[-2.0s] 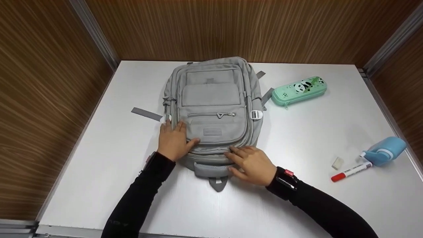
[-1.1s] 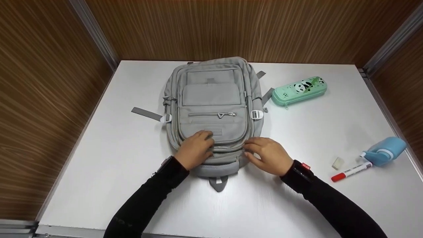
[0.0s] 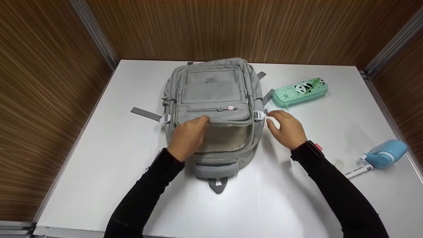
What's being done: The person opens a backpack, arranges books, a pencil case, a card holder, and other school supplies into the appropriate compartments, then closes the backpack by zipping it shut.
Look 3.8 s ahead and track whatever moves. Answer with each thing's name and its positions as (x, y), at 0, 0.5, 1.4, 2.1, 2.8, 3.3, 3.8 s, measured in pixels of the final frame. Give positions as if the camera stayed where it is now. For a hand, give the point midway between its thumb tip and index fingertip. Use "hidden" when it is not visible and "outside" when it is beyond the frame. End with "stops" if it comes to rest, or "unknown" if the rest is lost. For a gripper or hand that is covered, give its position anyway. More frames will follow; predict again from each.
green panda pencil case: (300, 92) (301, 91) (306, 95) (304, 98) (280, 128) (270, 134) (231, 137)
left hand: (212, 122) (211, 107) (210, 110) (211, 105) (210, 97) stops
right hand: (271, 116) (282, 93) (284, 98) (294, 105) (284, 138) (274, 147) (237, 147)

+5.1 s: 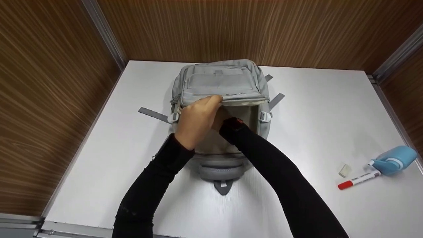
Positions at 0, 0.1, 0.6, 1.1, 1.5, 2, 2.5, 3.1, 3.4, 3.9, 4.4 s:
blue crank pencil sharpener: (395, 161) (395, 161) (395, 161) (395, 161) (395, 161) (395, 161) (399, 159) (387, 150) (344, 133) (285, 133) hidden
right hand: (208, 111) (209, 111) (210, 121) (258, 130) (347, 110) (396, 132) (390, 145) (383, 141) (338, 126) (283, 126) unknown

